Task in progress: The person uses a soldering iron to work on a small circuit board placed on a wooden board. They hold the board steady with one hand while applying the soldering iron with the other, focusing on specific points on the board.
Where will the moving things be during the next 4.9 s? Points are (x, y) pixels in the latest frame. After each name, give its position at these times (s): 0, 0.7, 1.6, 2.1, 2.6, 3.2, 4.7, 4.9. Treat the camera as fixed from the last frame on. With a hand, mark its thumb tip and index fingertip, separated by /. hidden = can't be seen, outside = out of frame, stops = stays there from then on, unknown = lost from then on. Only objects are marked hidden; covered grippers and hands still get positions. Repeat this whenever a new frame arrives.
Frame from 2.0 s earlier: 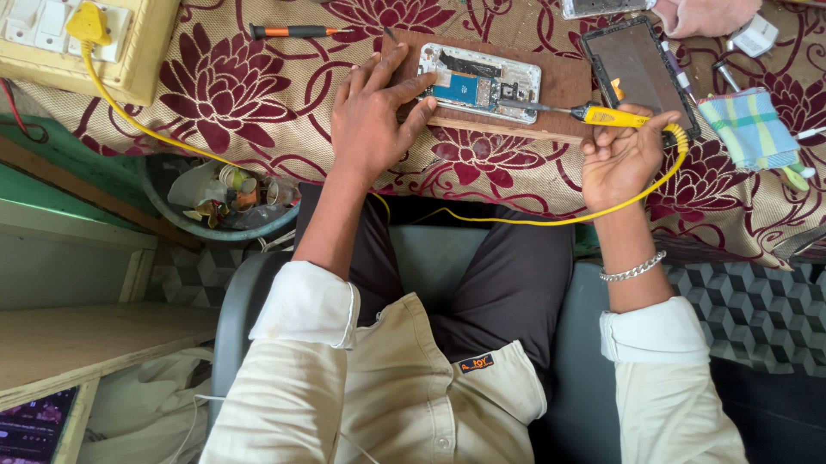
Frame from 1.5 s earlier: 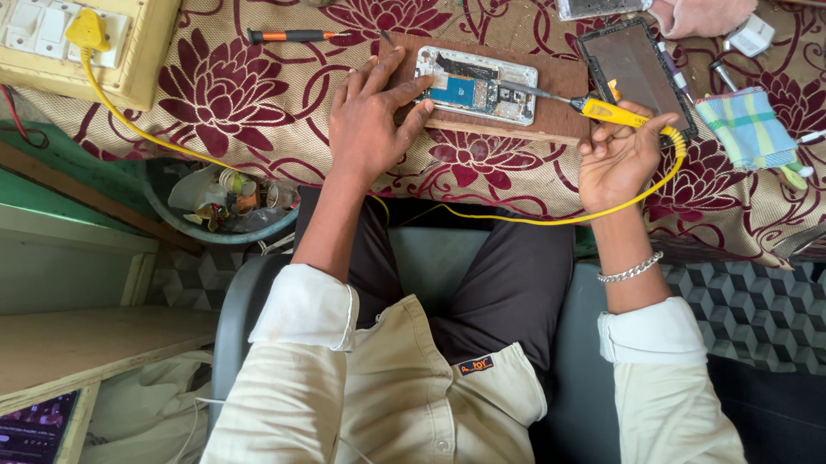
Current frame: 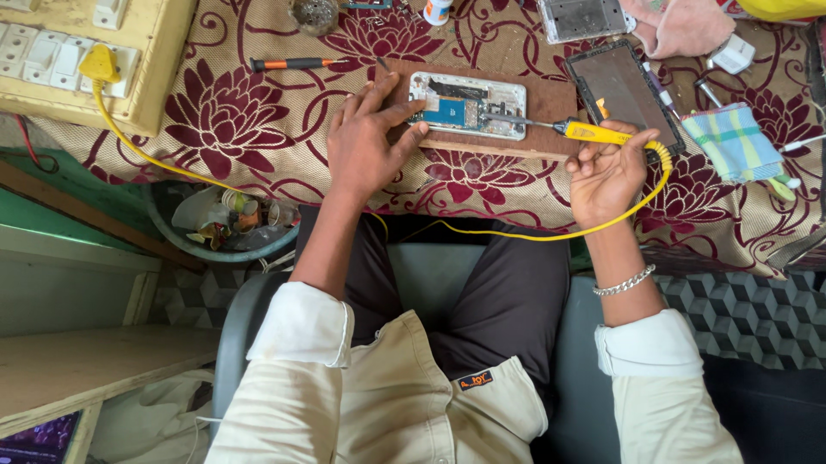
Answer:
blue circuit board: (453, 113) (454, 119) (468, 104) (467, 105) (465, 108) (457, 110) (484, 117) (484, 117)
white phone chassis: (467, 106) (467, 108) (465, 90) (461, 87) (460, 89) (455, 92) (495, 103) (498, 104)
left hand: (426, 129)/(419, 106) (418, 147)/(419, 112) (490, 153)/(467, 114) (471, 153)/(467, 122) (484, 159)/(462, 129) (489, 149)/(453, 126) (471, 156)/(456, 108) (472, 155)/(457, 108)

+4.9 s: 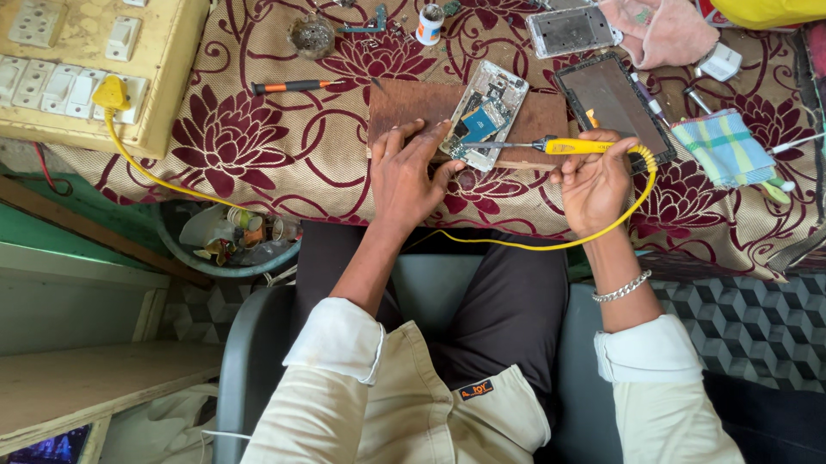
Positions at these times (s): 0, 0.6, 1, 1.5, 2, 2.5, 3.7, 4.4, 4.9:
left hand: (463, 165)/(447, 120) (462, 165)/(449, 144) stops

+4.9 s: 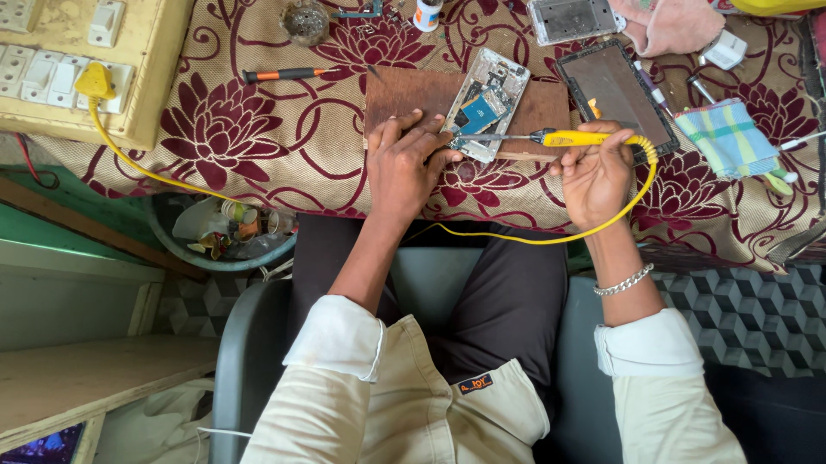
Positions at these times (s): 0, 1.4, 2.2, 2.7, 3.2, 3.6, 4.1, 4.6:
left hand: (460, 156)/(447, 134) (460, 155)/(447, 132) (461, 156)/(446, 133) (459, 156)/(447, 132) (460, 156)/(446, 132) (460, 156)/(445, 130) (459, 154)/(443, 127) (460, 156)/(441, 116)

